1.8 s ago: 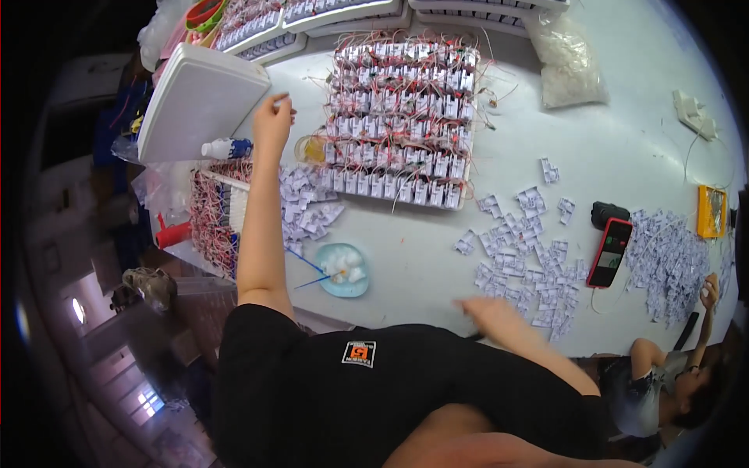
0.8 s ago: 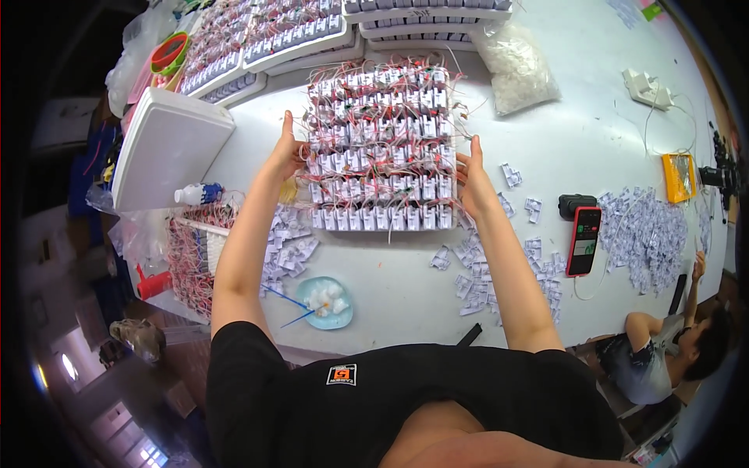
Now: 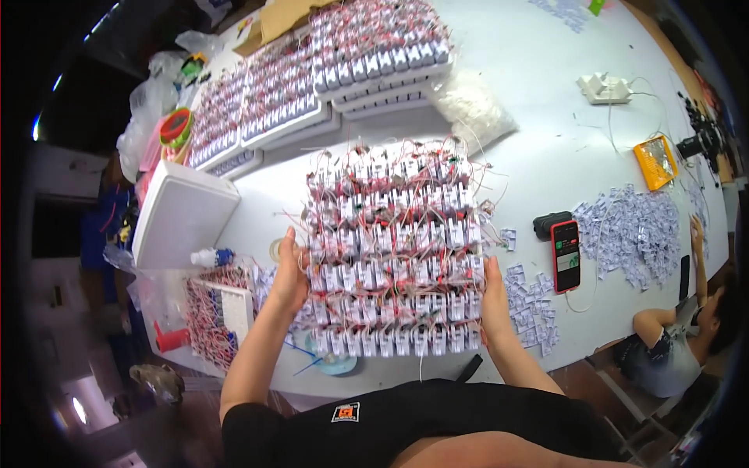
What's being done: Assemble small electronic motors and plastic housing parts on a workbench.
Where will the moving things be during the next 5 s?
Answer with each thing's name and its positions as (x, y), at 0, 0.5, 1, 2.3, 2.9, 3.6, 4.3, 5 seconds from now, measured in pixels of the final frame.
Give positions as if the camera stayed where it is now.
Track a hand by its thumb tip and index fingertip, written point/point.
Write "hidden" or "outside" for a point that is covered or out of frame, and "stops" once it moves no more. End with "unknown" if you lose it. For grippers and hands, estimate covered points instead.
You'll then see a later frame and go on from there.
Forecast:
tray filled with wired motor assemblies: (393, 249) (403, 111) (360, 13) (363, 26) stops
left hand: (289, 228)/(324, 237) (246, 78)/(307, 95) (258, 4)/(282, 4) unknown
right hand: (493, 261)/(472, 258) (551, 72)/(484, 85) outside unknown

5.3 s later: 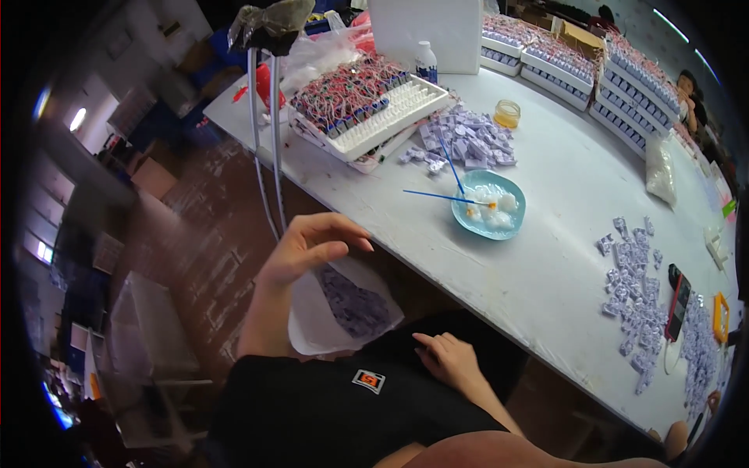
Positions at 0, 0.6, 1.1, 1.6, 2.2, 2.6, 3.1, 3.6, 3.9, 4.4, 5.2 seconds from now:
empty white ridged tray: (426, 33) (426, 33) (422, 29) (433, 33) (427, 37) outside outside hidden outside (592, 72) (593, 163)
left hand: (338, 250)/(362, 233) (376, 161)/(396, 159) (398, 1)/outside (400, 16)/outside (393, 20)/outside outside outside (345, 26)/(157, 52) (400, 22)/outside (570, 120)/(561, 101) (536, 80)/(530, 78)
right hand: (419, 351)/(418, 335) (419, 285)/(418, 254) (420, 289)/(403, 265) (422, 286)/(410, 268) (414, 275)/(412, 265) (410, 274)/(411, 264) (402, 274)/(411, 259) (380, 326)/(382, 316) (378, 320)/(380, 314) (383, 317)/(387, 314) (388, 266)/(377, 264)

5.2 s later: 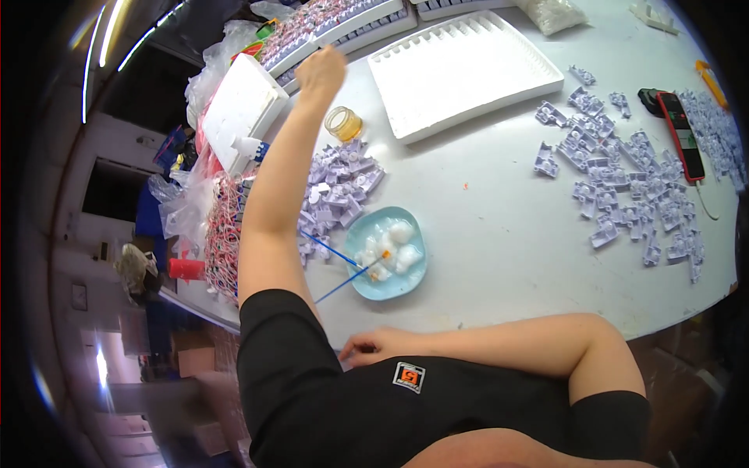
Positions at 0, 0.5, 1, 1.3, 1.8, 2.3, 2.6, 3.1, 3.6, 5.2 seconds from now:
empty white ridged tray: (463, 74) (463, 74) (463, 74) (463, 74) (463, 74) (463, 74) (463, 74) (463, 74) (463, 74) (439, 72)
white foam tray: (242, 111) (245, 107) (215, 83) (229, 115) (240, 117) stops
left hand: (338, 58)/(335, 60) (288, 113)/(284, 100) (236, 102)/(230, 99) (283, 93)/(284, 82) (362, 43)/(362, 14) (464, 168)/(418, 49) (489, 227)/(479, 151) (502, 302)/(521, 263) (477, 189)/(479, 164) (496, 98)/(497, 96)
right hand: (354, 365)/(348, 365) (349, 355)/(341, 358) (345, 353)/(343, 361) (354, 363)/(342, 362) (343, 345)/(337, 352) (333, 343)/(326, 347) (338, 348)/(333, 353) (389, 398)/(377, 389) unknown

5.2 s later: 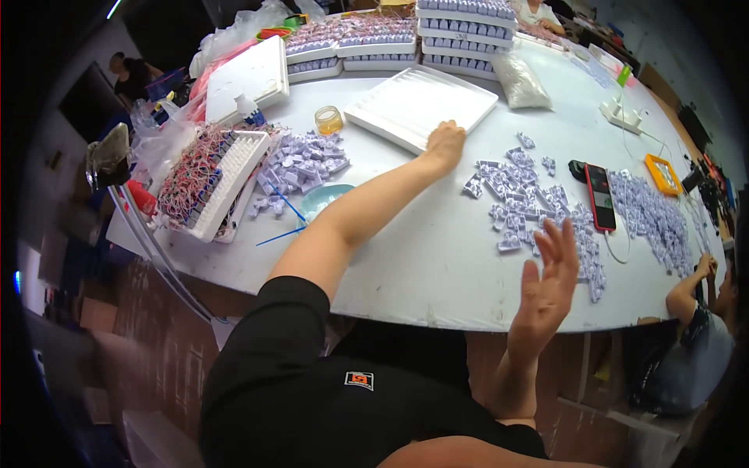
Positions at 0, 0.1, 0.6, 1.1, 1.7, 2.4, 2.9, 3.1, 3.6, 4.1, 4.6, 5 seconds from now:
empty white ridged tray: (421, 108) (426, 105) (416, 122) (404, 141) stops
small lavender plastic housing: hidden hidden hidden hidden hidden hidden hidden hidden (509, 247) (455, 269) (439, 271) (439, 271)
left hand: (455, 139)/(457, 139) (469, 135)/(470, 136) (399, 157)/(405, 151) (413, 167)/(415, 146) (367, 290)/(373, 276) (314, 411)/(319, 404) (342, 359)/(346, 354) (417, 327)/(430, 319) (399, 289)/(406, 277) (401, 292)/(408, 283) (251, 242)/(249, 225) (190, 185)/(191, 178)
right hand: (528, 262)/(564, 223) (514, 269)/(541, 233) (510, 294)/(522, 268) (499, 281)/(512, 264) (536, 280)/(540, 267) (452, 436)/(444, 429) (458, 393)/(457, 386) (448, 296)/(451, 286) (496, 254)/(508, 249) (471, 278)/(471, 275) (460, 285)/(462, 263) (452, 281)/(454, 260)

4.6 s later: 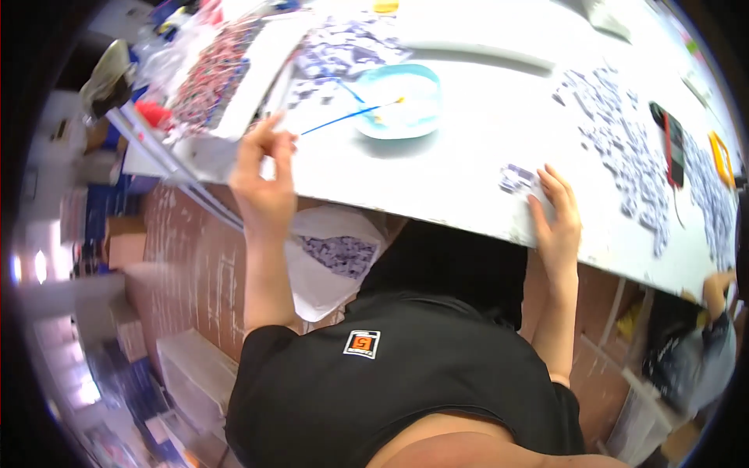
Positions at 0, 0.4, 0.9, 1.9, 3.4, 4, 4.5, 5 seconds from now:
small motor with wires and round speaker: hidden hidden hidden (229, 80) (193, 47) (182, 29) (506, 143) (560, 213)
left hand: (283, 137)/(280, 116) (199, 91)/(200, 83) (237, 71)/(240, 63) (229, 79)/(228, 75) (180, 53)/(182, 45) (165, 41)/(172, 31) (500, 151)/(501, 131) (551, 221)/(553, 197)
right hand: (536, 197)/(542, 172) (527, 191)/(533, 167) (528, 191)/(533, 169) (249, 70)/(246, 67) (234, 75)/(246, 66) (257, 6)/(268, 2) (597, 169)/(603, 166) (575, 228)/(577, 213)

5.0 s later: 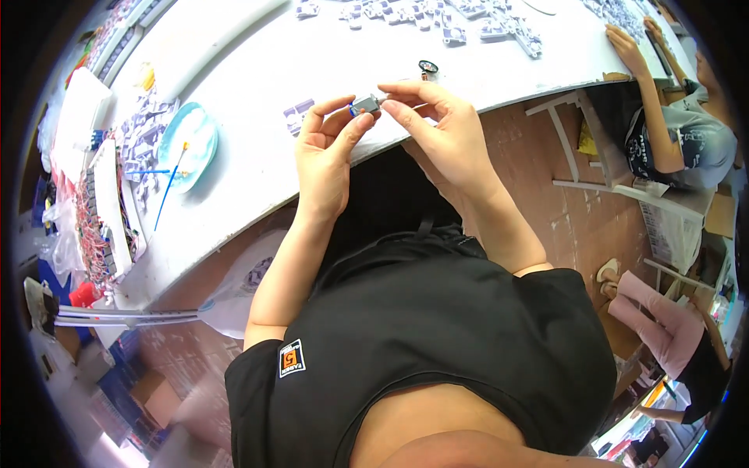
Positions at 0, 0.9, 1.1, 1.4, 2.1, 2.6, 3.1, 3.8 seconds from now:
small lavender plastic housing: (300, 116) (300, 116) (300, 116) (300, 116) (300, 116) (300, 116) (307, 132) (298, 160)
small motor with wires and round speaker: (366, 106) (320, 120) (310, 120) (314, 120) (313, 127) (319, 128) (322, 104) (304, 149)
left hand: (363, 120)/(352, 97) (316, 132)/(313, 106) (306, 136)/(299, 114) (308, 139)/(301, 118) (299, 140)/(302, 125) (302, 141)/(309, 125) (305, 151)/(295, 120) (306, 174)/(290, 145)
right hand: (391, 107)/(386, 91) (324, 111)/(316, 91) (326, 113)/(320, 92) (322, 131)/(318, 103) (338, 130)/(321, 114) (335, 127)/(319, 114) (337, 114)/(325, 91) (324, 151)/(308, 141)

